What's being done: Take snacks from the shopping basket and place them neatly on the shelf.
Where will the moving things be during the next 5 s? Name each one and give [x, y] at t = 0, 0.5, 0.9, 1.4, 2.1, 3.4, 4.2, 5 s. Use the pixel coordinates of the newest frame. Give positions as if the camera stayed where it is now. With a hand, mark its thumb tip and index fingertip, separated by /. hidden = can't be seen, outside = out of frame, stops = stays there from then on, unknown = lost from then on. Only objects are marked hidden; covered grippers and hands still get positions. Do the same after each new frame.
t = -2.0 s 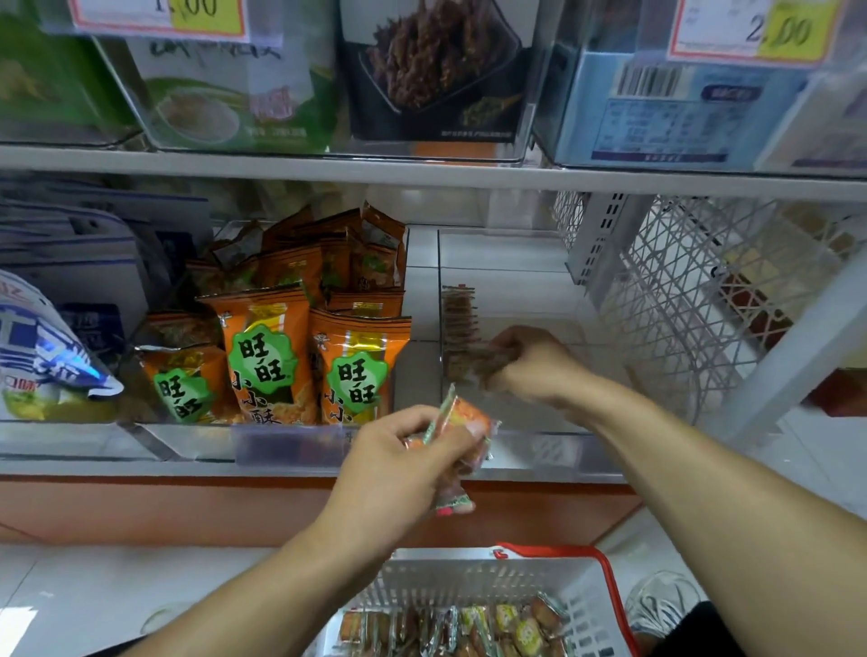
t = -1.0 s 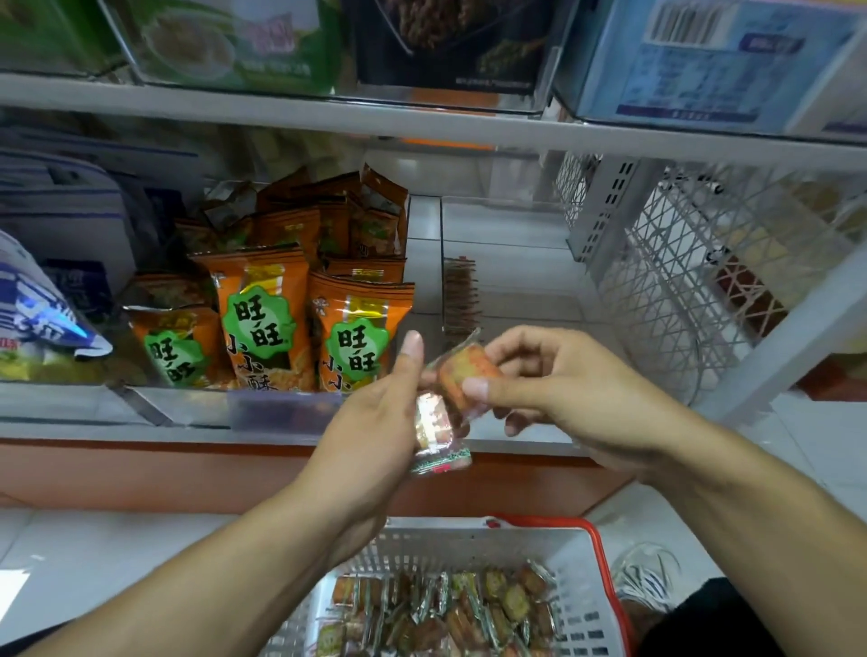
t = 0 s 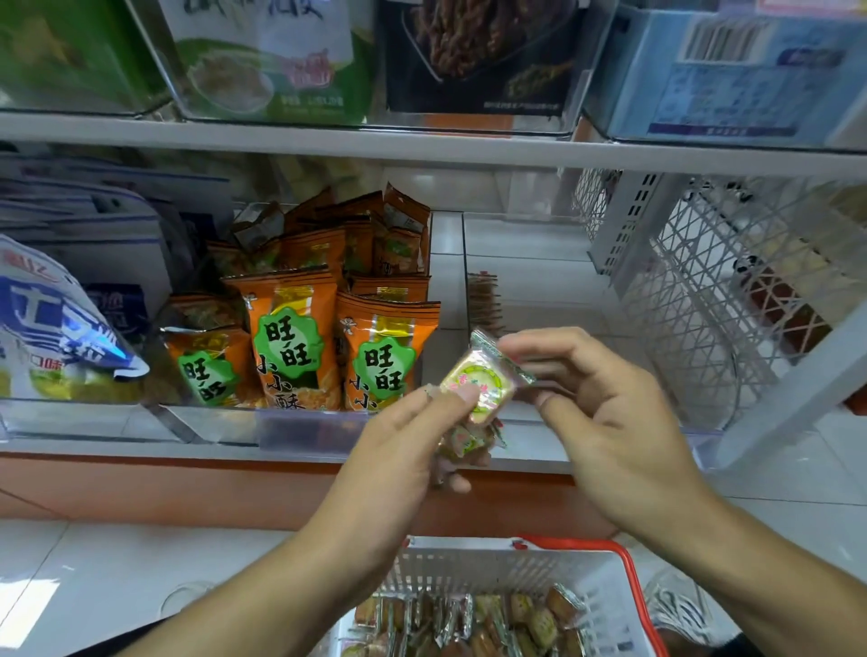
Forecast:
bunch of wrapped biscuit packets: [478, 396] [477, 390] [482, 397] [515, 449] [505, 402] [495, 397] [484, 397] [484, 397]
left hand: [476, 389]/[495, 400] [506, 408]/[490, 409] [433, 353]/[465, 394] [508, 421]/[475, 463] [466, 410]/[456, 354] [499, 443]/[463, 349] [474, 536]/[458, 460] [470, 654]/[464, 592]
right hand: [531, 395]/[496, 356] [515, 417]/[502, 334] [537, 428]/[511, 358] [526, 470]/[487, 388] [542, 422]/[516, 375] [487, 398]/[510, 361] [513, 417]/[507, 415] outside/[480, 591]

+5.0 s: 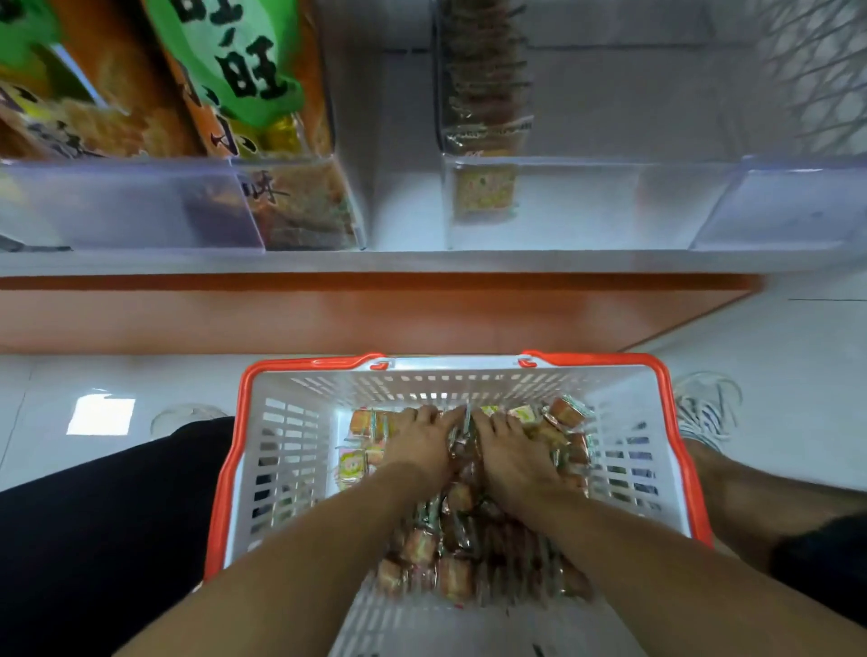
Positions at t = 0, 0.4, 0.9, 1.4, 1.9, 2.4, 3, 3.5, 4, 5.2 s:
bunch of wrapped biscuit packets: hidden [458, 455] [454, 428] [490, 208] [486, 215] [484, 225] [491, 236] [459, 163] [444, 201] [458, 133]
small wrapped biscuit packets: hidden hidden hidden hidden hidden hidden [679, 50] [707, 14] [589, 265] [762, 108]
left hand: [467, 457]/[462, 404] [451, 462]/[442, 424] [441, 441]/[448, 434] [429, 204]/[526, 226] [410, 185]/[500, 169] [466, 120]/[497, 207] [537, 190]/[555, 266] [472, 42]/[525, 184] outside/[521, 90] [462, 18]/[477, 198]
right hand: [492, 473]/[480, 403] [469, 459]/[445, 401] [479, 443]/[471, 410] [602, 370]/[459, 125] [551, 292]/[462, 140] [551, 298]/[432, 145] [662, 146]/[536, 113] unknown

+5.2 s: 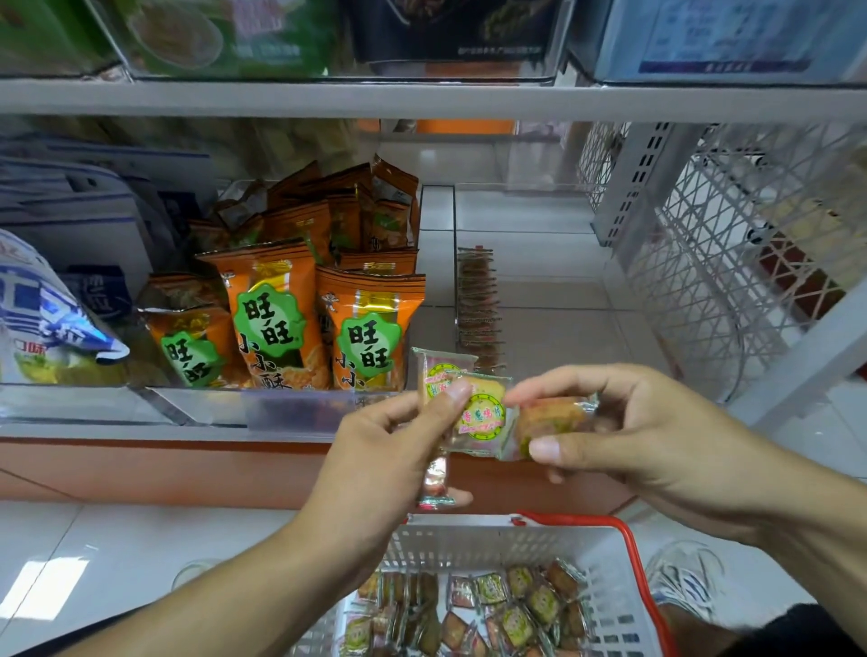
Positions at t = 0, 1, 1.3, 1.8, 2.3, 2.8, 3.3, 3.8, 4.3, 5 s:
bunch of wrapped biscuit packets: [470, 417] [486, 521] [495, 526] [454, 419] [459, 438] [459, 477] [453, 464] [449, 431] [451, 446] [441, 426]
small wrapped biscuit packets: [553, 423] [561, 514] [545, 530] [550, 359] [526, 348] [524, 383] [528, 339] [534, 400] [519, 396] [492, 399]
left hand: [471, 386]/[476, 432] [503, 537]/[475, 552] [509, 533]/[473, 549] [472, 377]/[482, 386] [487, 382]/[496, 386] [487, 414]/[494, 425] [452, 354]/[500, 415] [471, 376]/[481, 373] [491, 394]/[500, 383] [449, 363]/[465, 348]
right hand: [533, 471]/[504, 405] [560, 533]/[469, 444] [531, 565]/[464, 478] [521, 391]/[548, 345] [508, 380]/[506, 341] [513, 411]/[513, 396] [544, 366]/[522, 326] [555, 416]/[524, 355] [537, 410]/[491, 385] [515, 399]/[492, 381]

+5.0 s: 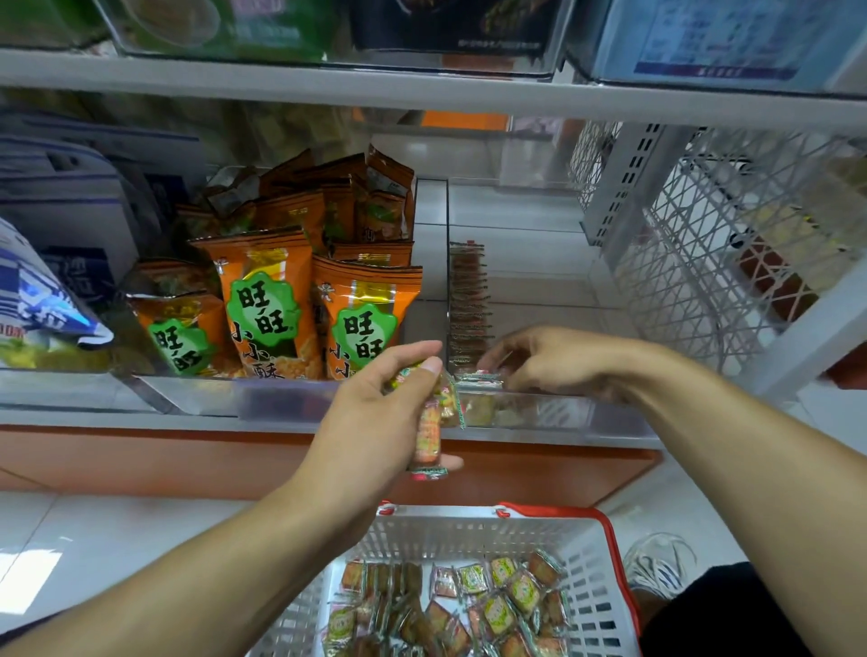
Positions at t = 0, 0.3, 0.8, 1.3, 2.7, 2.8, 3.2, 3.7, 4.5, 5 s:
bunch of wrapped biscuit packets: [431, 417] [437, 421] [451, 412] [443, 409] [458, 431] [457, 432] [455, 432] [442, 429] [470, 472] [463, 431]
yellow-label biscuit packet: hidden hidden [466, 345] [483, 377] [482, 347] [478, 349] [477, 353] [460, 357] [460, 357] hidden
left hand: [441, 355]/[457, 341] [416, 360]/[461, 344] [486, 385]/[432, 306] [489, 420]/[460, 321] [476, 411]/[441, 342] [476, 410]/[441, 342] [472, 400]/[448, 349] [420, 372]/[440, 351] [419, 407]/[464, 396] [462, 410]/[457, 328]
right hand: [504, 393]/[481, 375] [493, 395]/[490, 372] [477, 352]/[468, 350] [488, 388]/[490, 377] [485, 326]/[484, 329] [471, 331]/[478, 333] [470, 333]/[482, 336] [450, 314]/[466, 329] [487, 478]/[456, 431] [472, 429]/[464, 392]

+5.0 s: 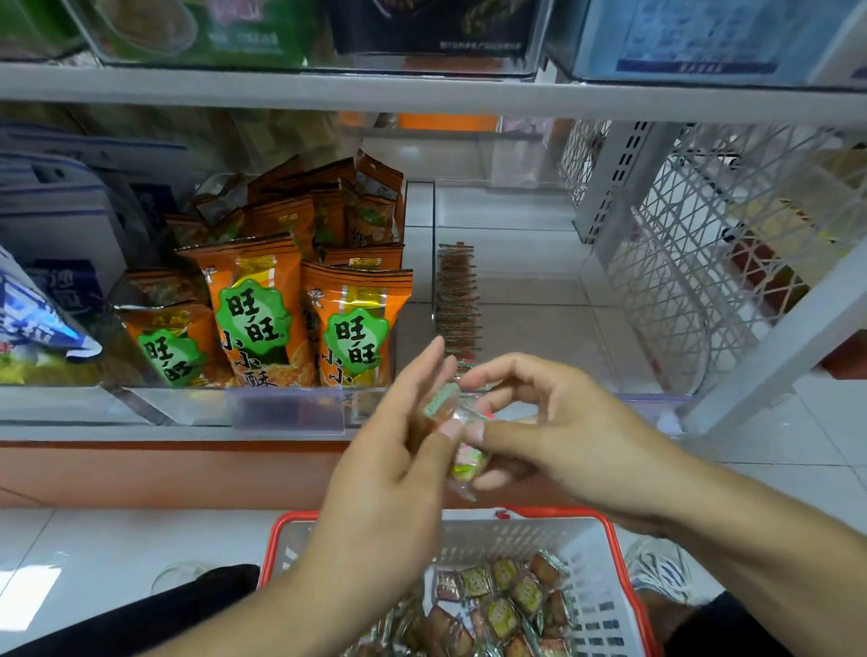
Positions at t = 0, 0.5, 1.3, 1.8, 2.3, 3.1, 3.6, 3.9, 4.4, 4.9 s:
bunch of wrapped biscuit packets: [457, 433] [448, 387] [475, 344] [526, 289] [490, 270] stops
left hand: [455, 413]/[447, 330] [463, 411]/[420, 302] [451, 379]/[464, 352] [502, 383]/[450, 284] [506, 381]/[438, 274] [503, 405]/[441, 295] [485, 435]/[492, 385] [437, 516]/[440, 511] outside/[416, 624] outside/[433, 631]
right hand: [465, 432]/[457, 394] [464, 401]/[460, 356] [490, 355]/[484, 339] [514, 305]/[507, 282] [489, 275]/[508, 279] [502, 261]/[510, 272] [513, 165]/[509, 182] [478, 499]/[481, 521] outside/[471, 652] outside

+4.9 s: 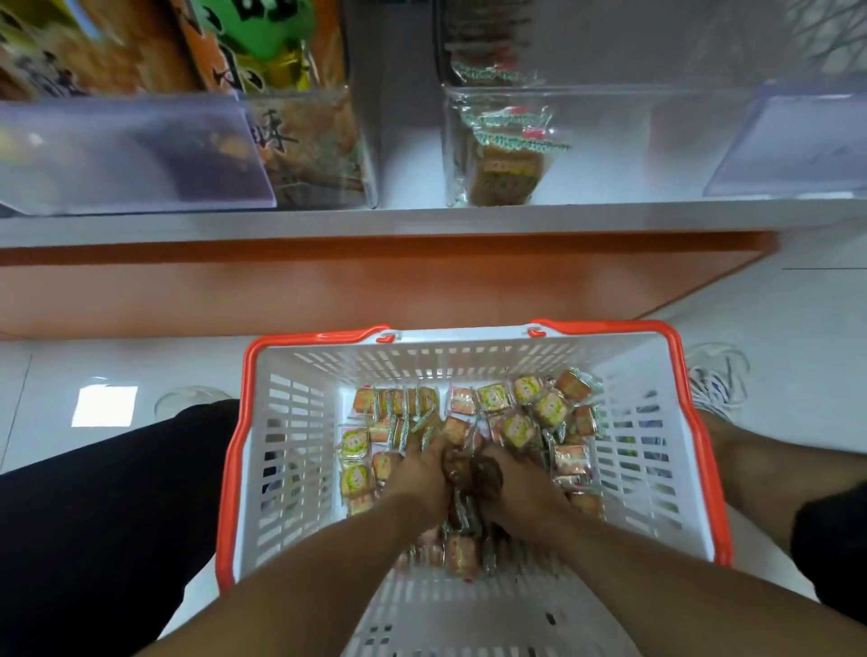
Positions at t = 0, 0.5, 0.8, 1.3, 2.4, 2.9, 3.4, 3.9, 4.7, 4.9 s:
bunch of wrapped biscuit packets: [465, 471] [450, 442] [481, 409] [510, 429] outside outside outside outside outside outside
left hand: [436, 483]/[449, 440] [389, 425]/[424, 426] [420, 387]/[450, 400] [505, 324]/[551, 342] unknown
right hand: [477, 495]/[473, 470] [508, 464]/[495, 473] [566, 423]/[562, 447] [511, 437]/[495, 438] unknown

